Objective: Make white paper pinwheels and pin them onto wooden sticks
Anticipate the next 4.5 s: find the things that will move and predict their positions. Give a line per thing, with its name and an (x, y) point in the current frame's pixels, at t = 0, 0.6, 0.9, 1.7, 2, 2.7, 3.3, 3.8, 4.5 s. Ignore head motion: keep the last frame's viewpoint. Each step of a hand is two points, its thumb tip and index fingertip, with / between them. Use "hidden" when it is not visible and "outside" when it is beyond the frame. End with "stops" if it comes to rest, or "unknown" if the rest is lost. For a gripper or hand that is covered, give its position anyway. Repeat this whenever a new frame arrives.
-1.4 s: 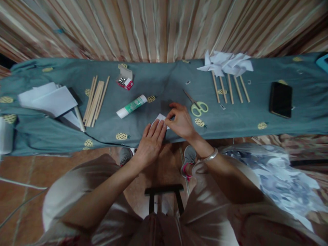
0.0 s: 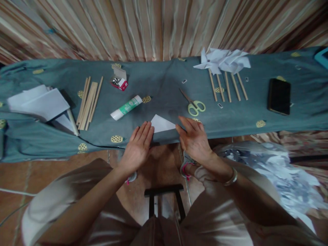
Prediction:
white paper square: (160, 124) (156, 125) (152, 129) (148, 133) (147, 133) (139, 129) (142, 134) (143, 138) (142, 133)
left hand: (152, 145)/(155, 128) (154, 132)/(153, 118) (152, 120)/(152, 123) (146, 123)/(146, 125) (145, 122)/(144, 124) (138, 119)/(135, 119) (144, 125)/(146, 126) (138, 126)/(140, 129) (141, 122)/(141, 123)
right hand: (181, 133)/(174, 129) (161, 121)/(160, 121) (152, 126)/(154, 125) (150, 126)/(150, 126) (150, 128)/(151, 128) (154, 128)/(154, 127) (150, 128)/(150, 131) (152, 131)/(153, 134) (153, 127)/(153, 129)

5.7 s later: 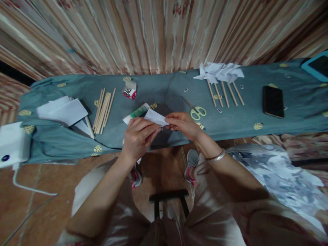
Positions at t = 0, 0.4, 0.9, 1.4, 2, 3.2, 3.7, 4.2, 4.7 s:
white paper square: (156, 120) (158, 118) (158, 115) (150, 111) (143, 102) (140, 95) (141, 96) (140, 96) (143, 97)
green-handled scissors: (195, 111) (195, 111) (195, 111) (193, 107) (183, 109) (162, 121) stops
left hand: (161, 130)/(162, 129) (157, 127)/(150, 111) (152, 117)/(149, 114) (148, 110)/(145, 110) (141, 100)/(140, 102) (136, 96)/(139, 100) (136, 97)/(140, 100) (136, 97)/(138, 100) (139, 99)/(141, 102)
right hand: (162, 120)/(164, 121) (167, 113)/(168, 112) (171, 110)/(171, 107) (186, 105)/(184, 105) (182, 112)/(183, 108) (159, 127)/(155, 124) stops

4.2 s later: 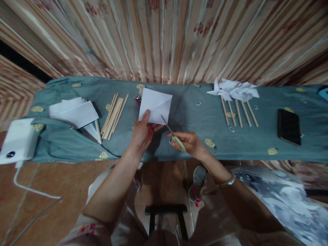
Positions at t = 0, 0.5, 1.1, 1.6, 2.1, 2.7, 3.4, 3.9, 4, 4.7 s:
white paper square: (155, 107) (158, 108) (161, 110) (161, 110) (152, 106) (178, 131) (175, 121) (158, 109) stops
green-handled scissors: (173, 135) (175, 135) (175, 135) (175, 135) (180, 136) (197, 123) (193, 124) (179, 141) stops
left hand: (151, 108)/(153, 110) (154, 110)/(155, 113) (156, 113)/(158, 115) (157, 111)/(157, 115) (149, 108)/(148, 109) (174, 128)/(173, 130) (180, 127)/(175, 122) (165, 116)/(158, 109) (165, 116)/(160, 110) (166, 118)/(160, 116)
right hand: (169, 146)/(166, 138) (170, 145)/(168, 138) (169, 144)/(168, 138) (169, 144)/(167, 138) (178, 143)/(174, 140) (188, 132)/(188, 125) (181, 126)/(185, 123) (173, 148)/(172, 146) (171, 150)/(171, 147) (170, 149)/(171, 146)

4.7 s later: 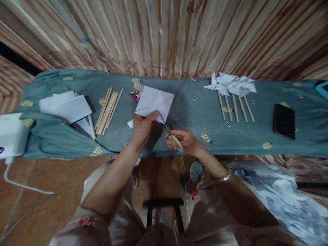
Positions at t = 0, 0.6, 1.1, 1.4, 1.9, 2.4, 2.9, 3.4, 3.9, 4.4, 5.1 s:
white paper square: (154, 105) (154, 104) (157, 105) (158, 106) (160, 108) (159, 108) (154, 105) (156, 106) (173, 124) (178, 117) (163, 109)
green-handled scissors: (171, 135) (171, 134) (171, 133) (171, 132) (171, 132) (171, 132) (171, 133) (187, 124) (195, 116) (198, 114) (185, 120)
left hand: (160, 112)/(155, 111) (159, 113)/(154, 111) (162, 115)/(157, 113) (163, 116)/(159, 112) (164, 117)/(160, 114) (164, 117)/(159, 113) (160, 114)/(154, 110) (160, 116)/(156, 113) (170, 127)/(169, 127) (170, 118)/(174, 121) (160, 111)/(161, 110)
right hand: (164, 144)/(166, 141) (164, 144)/(165, 140) (164, 142)/(166, 139) (164, 142)/(166, 138) (164, 141)/(166, 137) (163, 140)/(166, 137) (163, 141)/(167, 140) (184, 126)/(179, 129) (185, 120)/(185, 117) (184, 117)/(189, 115) (181, 120)/(177, 124)

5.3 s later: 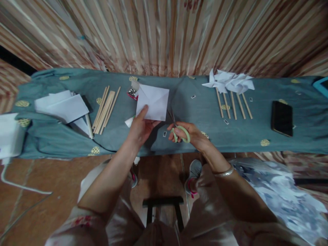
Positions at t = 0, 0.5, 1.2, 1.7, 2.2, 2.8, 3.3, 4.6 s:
green-handled scissors: (176, 126) (173, 132) stops
left hand: (149, 104)/(152, 103) (149, 105)/(153, 104) (148, 106)/(152, 103) (148, 106)/(151, 103) (152, 108)/(156, 108) (153, 109)/(155, 108) (153, 110)/(155, 109) (149, 107)/(151, 106)
right hand: (172, 129)/(170, 133) (167, 139)/(167, 138) (166, 141)/(168, 139) (165, 142)/(167, 138) (165, 140)/(167, 138) (165, 141)/(167, 138) (165, 139)/(168, 137) (163, 142)/(168, 141)

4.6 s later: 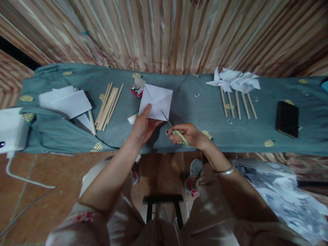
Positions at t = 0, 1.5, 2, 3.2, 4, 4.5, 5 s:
white paper square: (156, 103) (179, 117) (186, 110) (165, 102) (157, 101) stops
green-handled scissors: (174, 130) (205, 109) (214, 105) (187, 115) (181, 129) stops
left hand: (152, 104)/(154, 103) (171, 121)/(170, 122) (166, 116)/(165, 118) (166, 108)/(168, 111) (158, 107)/(155, 108) stops
right hand: (166, 139)/(170, 138) (190, 113)/(195, 109) (200, 108)/(205, 105) (176, 115)/(179, 116) (176, 136)/(175, 136) (176, 139)/(175, 136) (175, 140)/(175, 136)

